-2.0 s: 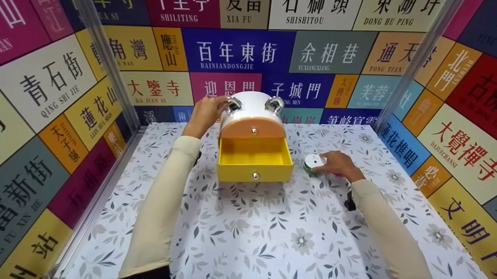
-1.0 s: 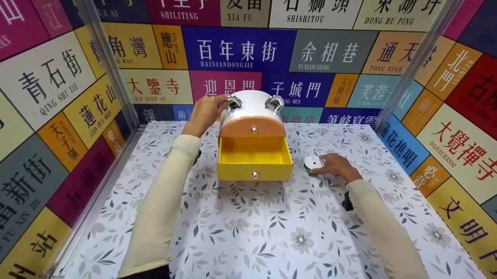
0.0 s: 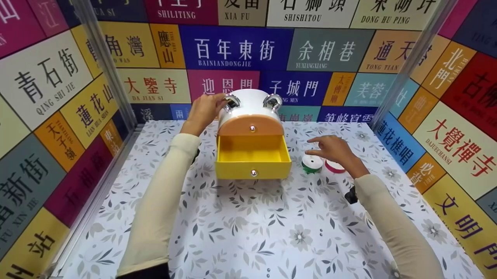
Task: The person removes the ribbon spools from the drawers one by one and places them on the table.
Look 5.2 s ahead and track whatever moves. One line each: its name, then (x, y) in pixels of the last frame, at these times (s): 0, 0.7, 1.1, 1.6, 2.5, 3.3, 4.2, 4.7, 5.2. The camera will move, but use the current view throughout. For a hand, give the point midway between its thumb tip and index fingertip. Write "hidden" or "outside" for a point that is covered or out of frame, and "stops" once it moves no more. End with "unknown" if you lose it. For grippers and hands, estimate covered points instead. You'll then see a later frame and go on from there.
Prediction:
yellow drawer with silver knob: (253, 160) (253, 160) (253, 160) (253, 160) (253, 161) (253, 160) (251, 150) stops
right hand: (311, 144) (291, 140) (284, 141) (274, 149) (258, 171) (259, 168) (255, 152) (254, 151) (253, 148)

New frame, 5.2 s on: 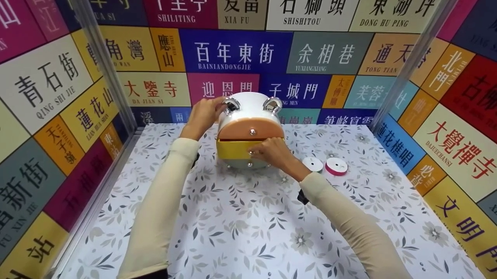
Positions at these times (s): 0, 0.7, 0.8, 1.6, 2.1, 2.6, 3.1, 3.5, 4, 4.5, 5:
right hand: (253, 151) (253, 148) (253, 148) (254, 151) (256, 156) (259, 160) stops

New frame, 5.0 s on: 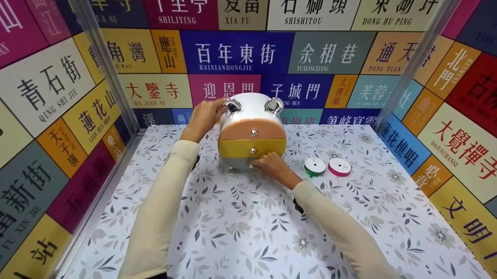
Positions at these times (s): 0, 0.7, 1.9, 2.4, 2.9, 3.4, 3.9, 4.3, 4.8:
gray-green drawer with silver knob: (252, 164) (251, 164) (251, 168) (252, 171) (254, 178) (254, 182) stops
right hand: (258, 163) (260, 163) (261, 168) (261, 175) (262, 188) (262, 193) (261, 198) (261, 198) (258, 182)

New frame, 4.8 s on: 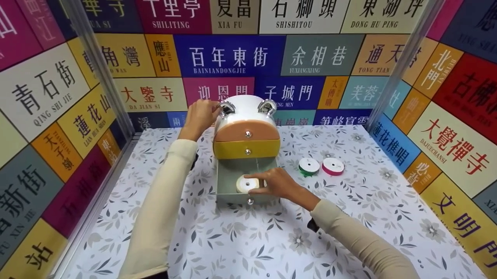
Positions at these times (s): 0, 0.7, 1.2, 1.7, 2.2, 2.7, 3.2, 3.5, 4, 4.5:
cream ribbon spool: (247, 184) (245, 183) (246, 182) (248, 180) (256, 174) (279, 166) (315, 172) (329, 178) (332, 183) (332, 184)
right hand: (253, 182) (252, 180) (255, 183) (255, 180) (263, 174) (285, 165) (320, 169) (334, 175) (339, 180) (339, 181)

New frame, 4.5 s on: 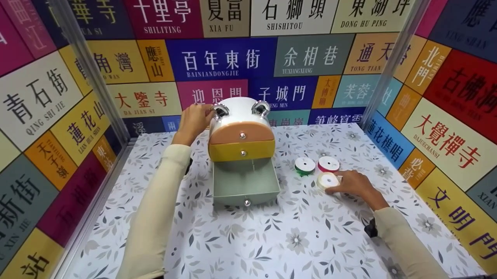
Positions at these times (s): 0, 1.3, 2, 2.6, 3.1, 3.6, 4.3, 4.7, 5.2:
right hand: (335, 179) (306, 169) (274, 182) (260, 198) (255, 202) (253, 200) (255, 193) (253, 188) (250, 182)

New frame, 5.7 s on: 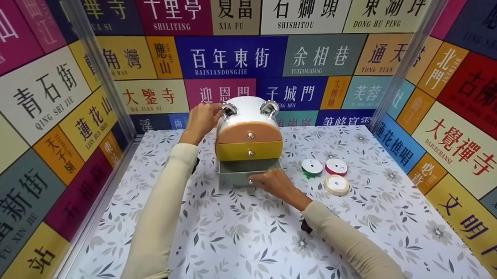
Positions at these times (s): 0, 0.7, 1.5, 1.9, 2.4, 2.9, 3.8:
right hand: (255, 177) (255, 175) (254, 173) (254, 171) stops

